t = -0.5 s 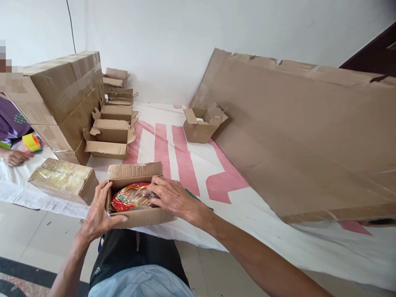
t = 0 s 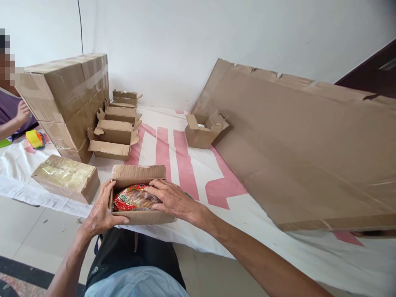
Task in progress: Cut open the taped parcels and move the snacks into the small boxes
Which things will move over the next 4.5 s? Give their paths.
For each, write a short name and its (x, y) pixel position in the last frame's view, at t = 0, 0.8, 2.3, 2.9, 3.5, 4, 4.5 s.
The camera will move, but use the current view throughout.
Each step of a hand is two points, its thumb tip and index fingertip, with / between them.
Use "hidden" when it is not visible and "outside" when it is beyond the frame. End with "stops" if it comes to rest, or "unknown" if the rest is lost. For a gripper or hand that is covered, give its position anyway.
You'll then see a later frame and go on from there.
red and clear rice cracker bag: (135, 198) (140, 181) (132, 154) (131, 131) (128, 133) (132, 118) (158, 105)
left hand: (129, 219)/(117, 181) (123, 211)/(115, 176) (120, 173)/(123, 146) (125, 148)/(122, 142) (124, 146)/(121, 142) (124, 137)/(120, 128) (138, 118)/(132, 103)
right hand: (151, 201)/(144, 193) (166, 167)/(160, 170) (157, 155)/(148, 140) (146, 137)/(145, 144) (139, 137)/(140, 141) (152, 130)/(145, 134) (170, 120)/(162, 128)

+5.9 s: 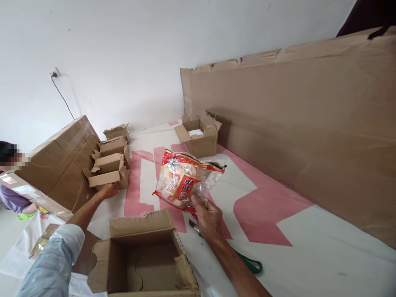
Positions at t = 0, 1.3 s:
red and clear rice cracker bag: (186, 181) (120, 200)
right hand: (190, 194)/(188, 199) (125, 197)/(133, 194)

